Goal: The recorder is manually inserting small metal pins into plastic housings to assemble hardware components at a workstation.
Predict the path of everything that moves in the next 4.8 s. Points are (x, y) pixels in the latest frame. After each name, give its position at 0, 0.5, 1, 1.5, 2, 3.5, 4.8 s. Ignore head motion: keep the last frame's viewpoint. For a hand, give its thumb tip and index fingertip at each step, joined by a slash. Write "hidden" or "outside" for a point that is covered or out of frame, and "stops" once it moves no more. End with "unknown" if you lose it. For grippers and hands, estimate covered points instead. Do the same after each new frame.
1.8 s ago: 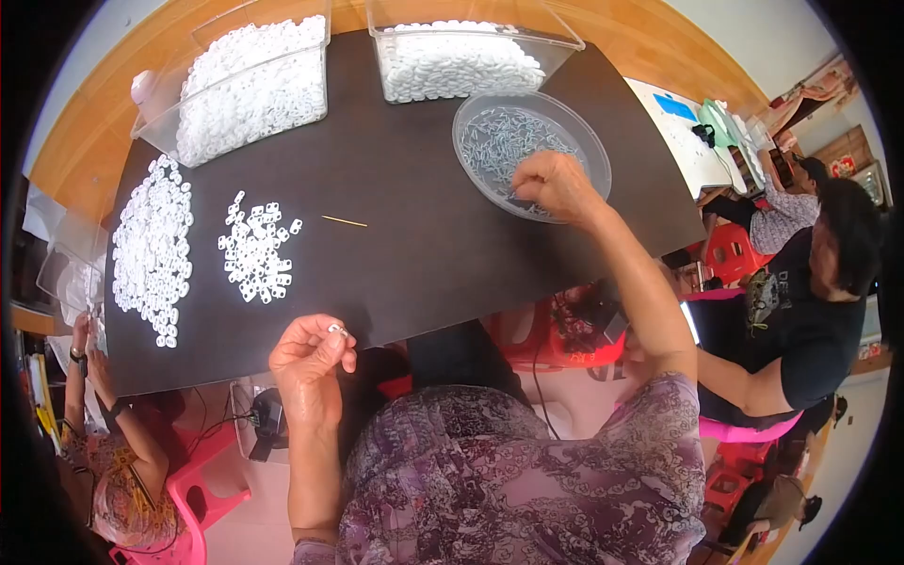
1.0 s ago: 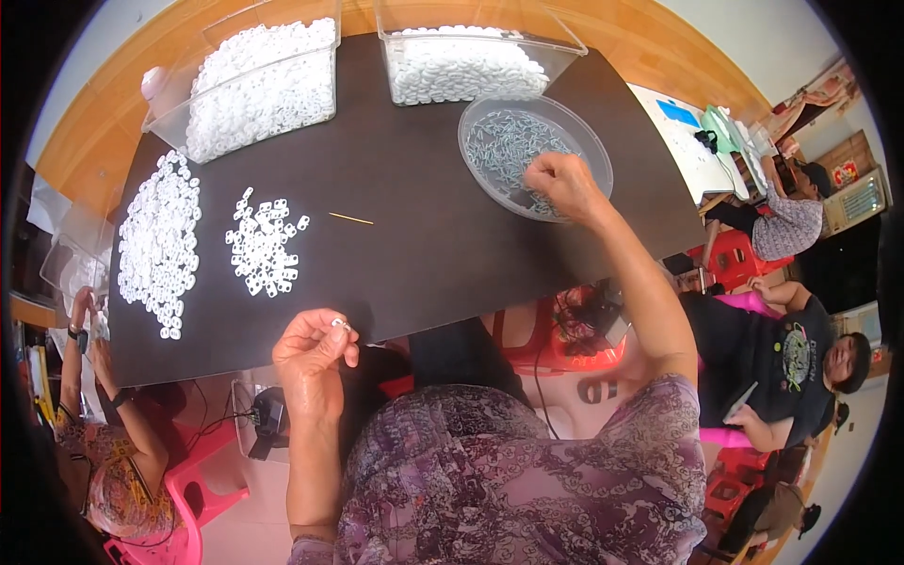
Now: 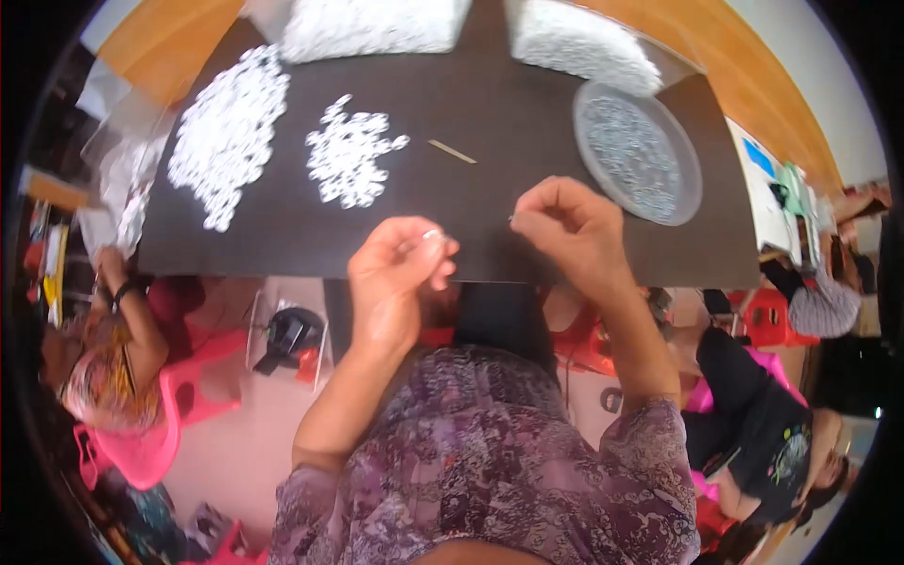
small white plastic insert: (431, 234) (384, 244) (383, 254) (382, 262) (382, 262) (384, 264) (378, 246)
small metal pin: (511, 220) (402, 251) (398, 252) (397, 259) (395, 262) (394, 265) (388, 248)
left hand: (439, 239)/(435, 232) (389, 247)/(388, 246) (382, 256)/(386, 245) (382, 264)/(387, 255) (381, 263)/(386, 257) (384, 264)/(388, 259) (376, 247)/(382, 244)
right hand: (522, 219)/(524, 213) (415, 257)/(418, 252) (413, 249)/(410, 248) (408, 258)/(406, 258) (405, 257)/(402, 260) (405, 261)/(403, 263) (401, 241)/(401, 245)

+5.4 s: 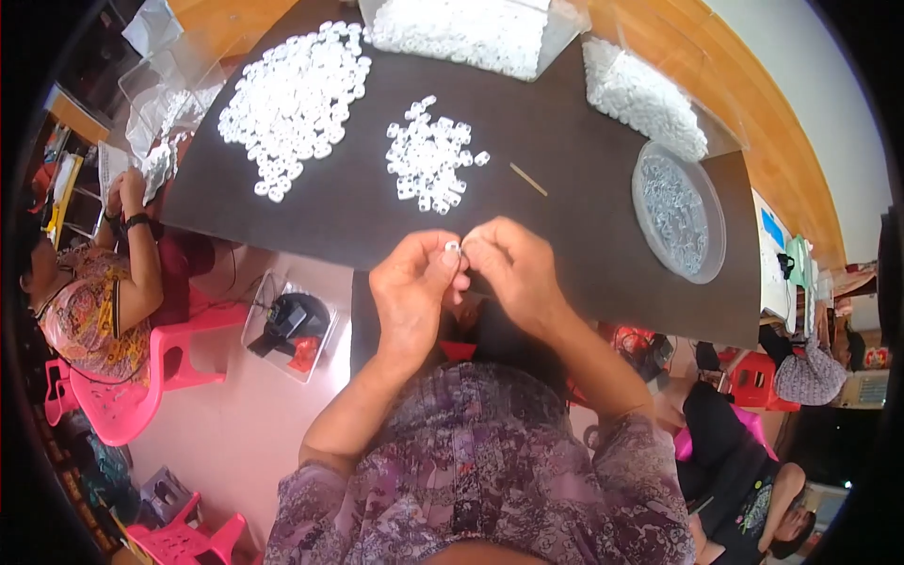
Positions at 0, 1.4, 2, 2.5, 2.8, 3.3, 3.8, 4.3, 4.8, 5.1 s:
small white plastic insert: (452, 247) (469, 244) (474, 242) (459, 259) (403, 268) (386, 261) (435, 235) (473, 248) (473, 255) (473, 258)
small metal pin: (462, 247) (477, 241) (481, 238) (466, 255) (410, 264) (392, 256) (444, 230) (481, 242) (481, 251) (481, 253)
oval white plastic housing: hidden hidden hidden hidden (323, 147) (361, 165) (464, 231) (503, 240) stops
left hand: (452, 248)/(458, 243) (467, 240)/(470, 234) (468, 238)/(475, 235) (448, 258)/(457, 252) (399, 269)/(408, 259) (377, 260)/(387, 252) (426, 232)/(435, 228) (467, 243)/(475, 238) (464, 252)/(473, 248) (468, 256)/(473, 251)
right hand: (474, 243)/(476, 247) (577, 225)/(580, 219) (536, 187)/(544, 185) (429, 133)/(427, 127) (330, 147)/(331, 142) (369, 168)/(375, 156) (476, 233)/(470, 216) (511, 238)/(504, 225) (515, 245)/(508, 226) (510, 250)/(503, 228)

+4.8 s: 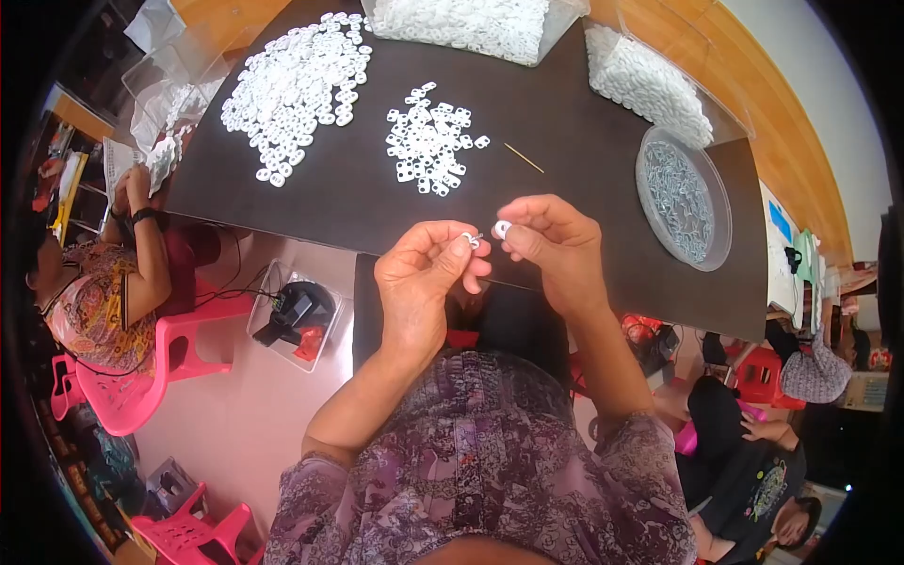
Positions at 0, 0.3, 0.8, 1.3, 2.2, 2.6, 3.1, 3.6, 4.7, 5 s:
small white plastic insert: (470, 240) (471, 242) (468, 244) (465, 245) (460, 246) (464, 245) (471, 246) hidden (467, 259) (464, 260)
oval white plastic housing: (503, 229) (502, 228) (495, 230) (481, 234) (467, 238) (468, 237) (474, 235) (485, 243) (465, 249) (461, 249)
left hand: (461, 236)/(471, 232) (465, 241)/(471, 236) (463, 242)/(470, 238) (462, 244)/(467, 240) (461, 246)/(462, 227) (465, 248)/(465, 222) (466, 239)/(469, 219) (470, 248)/(475, 229) (455, 251)/(452, 230) (451, 255)/(451, 235)
right hand: (514, 230)/(507, 211) (508, 235)/(502, 213) (504, 234)/(495, 215) (494, 235)/(486, 220) (483, 241)/(476, 229) (485, 241)/(478, 229) (481, 257)/(483, 228) (484, 254)/(494, 230) (463, 267)/(470, 234) (459, 265)/(468, 236)

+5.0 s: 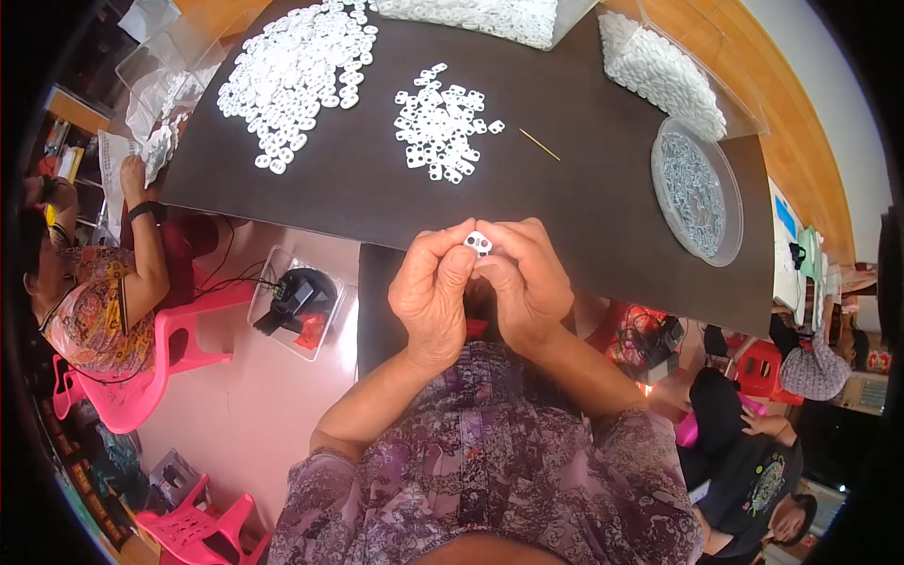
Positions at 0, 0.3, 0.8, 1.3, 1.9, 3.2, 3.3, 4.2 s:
oval white plastic housing: (479, 242) (478, 242) (482, 237) (641, 168) hidden hidden hidden hidden
small white plastic insert: hidden hidden hidden hidden hidden (431, 213) (406, 207) (356, 244)
left hand: (468, 248)/(467, 226) (464, 243)/(466, 227) (462, 235)/(465, 228) (463, 279)/(479, 267) unknown
right hand: (475, 258)/(487, 227) (469, 255)/(483, 225) (474, 245)/(484, 223) (645, 176)/(649, 166) (709, 60)/(708, 50) (443, 208)/(434, 198) (422, 200)/(408, 185) (397, 76)/(385, 65)

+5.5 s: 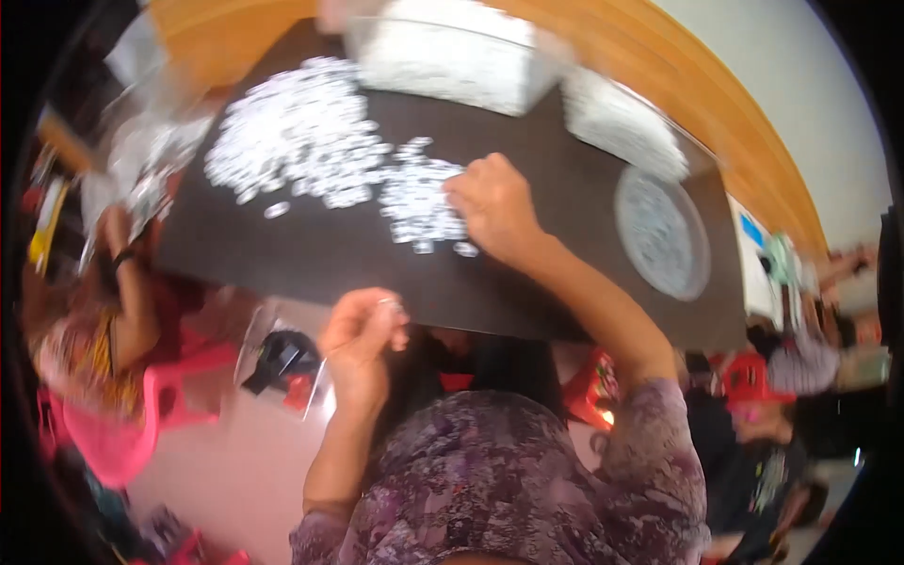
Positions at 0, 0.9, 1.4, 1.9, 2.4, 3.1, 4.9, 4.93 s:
small white plastic insert: (387, 302) (503, 302) (493, 297) (493, 298) (492, 299) (492, 301) (491, 272) (492, 275)
left hand: (388, 304)/(392, 300) (505, 300)/(504, 300) (495, 295)/(493, 295) (494, 295)/(490, 294) (496, 295)/(488, 295) (494, 297)/(487, 295) (494, 273)/(494, 272) (494, 274)/(494, 273)
right hand: (455, 197)/(453, 191) (635, 226)/(634, 226) (639, 242)/(639, 242) (636, 252)/(634, 247) (641, 261)/(639, 256) (636, 253)/(640, 256) (507, 278)/(503, 264) (506, 279)/(503, 264)

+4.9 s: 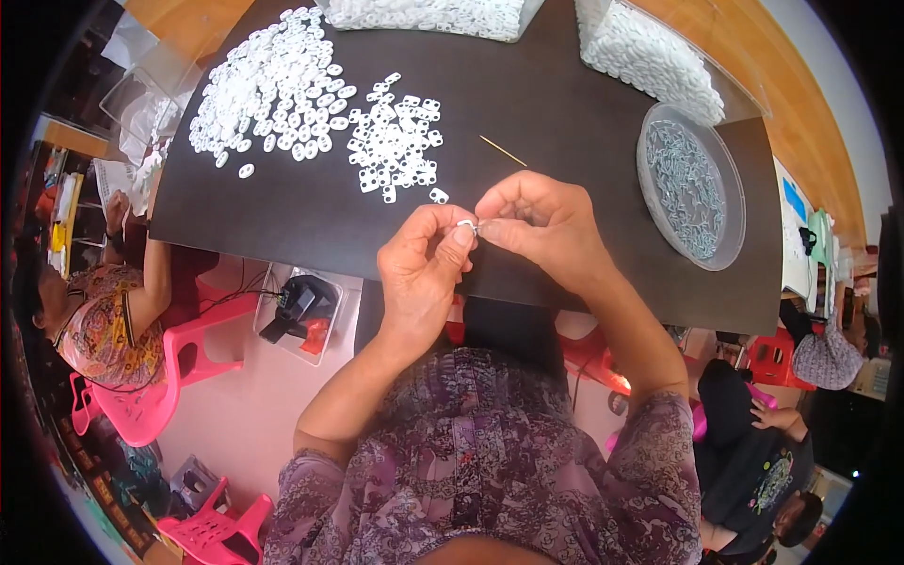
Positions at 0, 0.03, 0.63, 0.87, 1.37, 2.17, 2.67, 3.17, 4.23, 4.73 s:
small white plastic insert: (468, 225) (469, 229) (446, 230) (438, 234) (418, 244) (399, 236) (420, 239) (405, 240) (370, 240) (328, 243)
small metal pin: (480, 227) (481, 230) (457, 231) (448, 235) (429, 241) (410, 232) (429, 235) (415, 236) (379, 233) (335, 236)
small white plastic insert: (439, 195) (439, 195) (439, 195) (439, 195) (439, 195) (442, 207) (442, 233) (428, 233) hidden (376, 204)
left hand: (469, 226)/(473, 225) (469, 227)/(473, 226) (448, 231)/(456, 229) (436, 236)/(446, 232) (414, 245)/(423, 238) (397, 236)/(404, 229) (415, 240)/(424, 233) (400, 240)/(412, 234) (363, 242)/(374, 233) (322, 245)/(332, 236)
right hand: (488, 232)/(485, 215) (487, 233)/(484, 215) (466, 228)/(466, 220) (459, 230)/(457, 227) (450, 236)/(448, 236) (457, 210)/(462, 200) (451, 217)/(448, 221) (444, 228)/(432, 217) (388, 133)/(385, 134) (339, 141)/(336, 132)

